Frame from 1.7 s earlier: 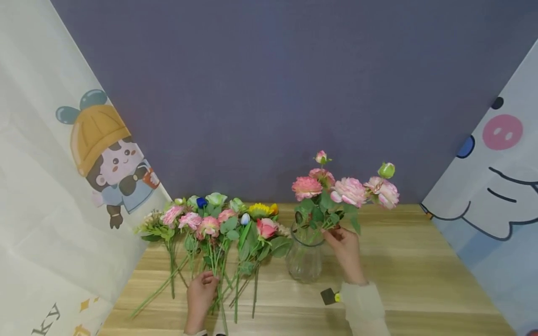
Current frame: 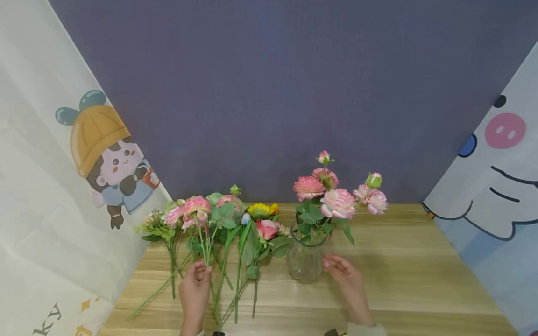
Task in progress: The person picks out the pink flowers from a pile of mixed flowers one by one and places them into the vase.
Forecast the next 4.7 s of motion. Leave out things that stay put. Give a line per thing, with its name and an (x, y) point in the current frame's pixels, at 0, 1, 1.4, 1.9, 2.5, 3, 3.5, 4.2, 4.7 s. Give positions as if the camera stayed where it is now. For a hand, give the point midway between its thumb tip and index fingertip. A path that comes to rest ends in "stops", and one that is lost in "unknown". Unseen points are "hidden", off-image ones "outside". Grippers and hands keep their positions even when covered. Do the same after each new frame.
coral pink peony stem: (208, 224) (223, 219) (244, 218) (261, 218) (282, 222) (287, 225) (287, 227) (294, 212) (316, 187)
left hand: (209, 268) (227, 267) (245, 268) (260, 271) (276, 277) (281, 279) (282, 278) (253, 270) (238, 269)
right hand: (328, 263) (313, 268) (306, 270) (294, 268) (279, 271) (277, 274) (279, 272) (287, 258) (300, 234)

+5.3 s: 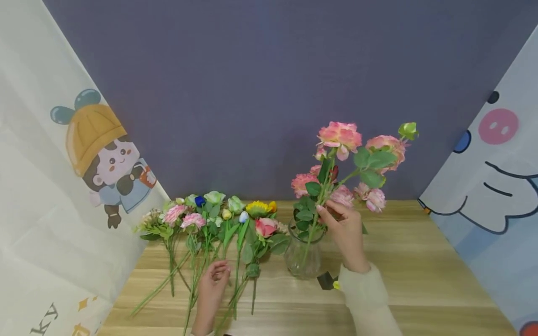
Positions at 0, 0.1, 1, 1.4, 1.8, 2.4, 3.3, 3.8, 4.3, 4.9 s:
coral pink peony stem: (346, 162) (347, 160) (369, 145) (358, 149) (335, 162) (316, 175) (301, 185) (300, 189) stops
left hand: (229, 267) (229, 267) (201, 272) (198, 272) (194, 280) (193, 286) (193, 291) stops
right hand: (322, 205) (323, 203) (335, 183) (329, 188) (314, 201) (306, 216) (299, 224) (298, 229) stops

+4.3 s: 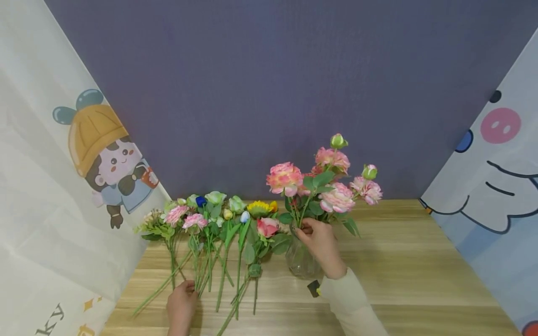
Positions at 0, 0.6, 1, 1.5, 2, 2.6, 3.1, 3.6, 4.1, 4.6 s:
light pink peony stem: (193, 232) (193, 232) (193, 232) (191, 230) (190, 227) (192, 221) (196, 215) (216, 211) (243, 212) (272, 217)
left hand: (195, 292) (194, 292) (193, 292) (192, 291) (193, 288) (194, 282) (205, 276) (226, 274) (250, 274) (273, 282)
right hand: (300, 230) (299, 229) (300, 227) (305, 223) (307, 223) (326, 234) (327, 245) (296, 260) (278, 264) (273, 269)

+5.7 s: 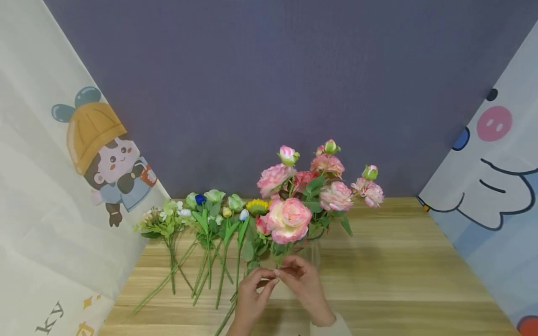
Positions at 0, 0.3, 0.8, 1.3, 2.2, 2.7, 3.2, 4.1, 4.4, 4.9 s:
light pink peony stem: (286, 224) (291, 217) (308, 198) (330, 176) (351, 150) (352, 145) (358, 139) (349, 152) (330, 159) (312, 168)
left hand: (279, 281) (281, 281) (266, 278) (249, 274) (248, 278) (246, 281) (246, 284) stops
right hand: (280, 270) (283, 267) (295, 251) (315, 230) (332, 204) (334, 196) (338, 189) (333, 200) (326, 206) (319, 213)

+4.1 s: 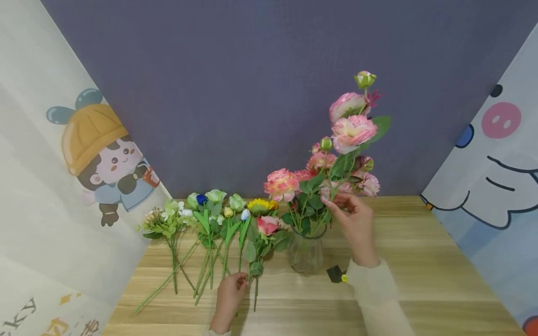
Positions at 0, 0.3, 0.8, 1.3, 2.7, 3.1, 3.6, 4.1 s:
light pink peony stem: (348, 152) (330, 159) (312, 168) (305, 179) (302, 189) stops
pink rose stem: (262, 244) (262, 244) (262, 244) (262, 244) (253, 235) (250, 230) (249, 224) (250, 223)
left hand: (249, 284) (250, 285) (250, 284) (250, 283) (246, 276) (245, 273) (246, 269) (250, 269)
right hand: (333, 201) (326, 206) (318, 213) (315, 220) (314, 223) (316, 230) (307, 251) (290, 272)

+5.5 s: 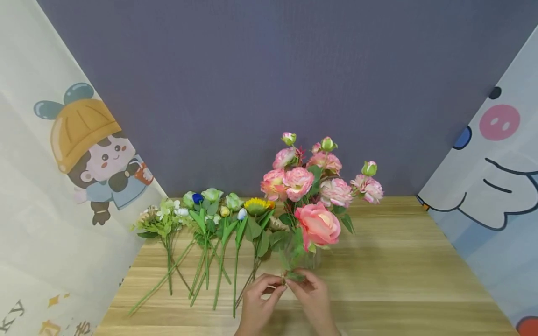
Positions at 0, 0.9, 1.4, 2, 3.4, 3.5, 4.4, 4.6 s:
pink rose stem: (307, 244) (336, 215) (355, 198) (382, 189) (410, 176) (412, 175) (388, 180) (381, 182)
left hand: (287, 288) (285, 267) (289, 257) (302, 248) stops
right hand: (289, 280) (322, 253) (337, 233) (357, 221) (377, 203) (379, 201) (358, 209) (353, 210)

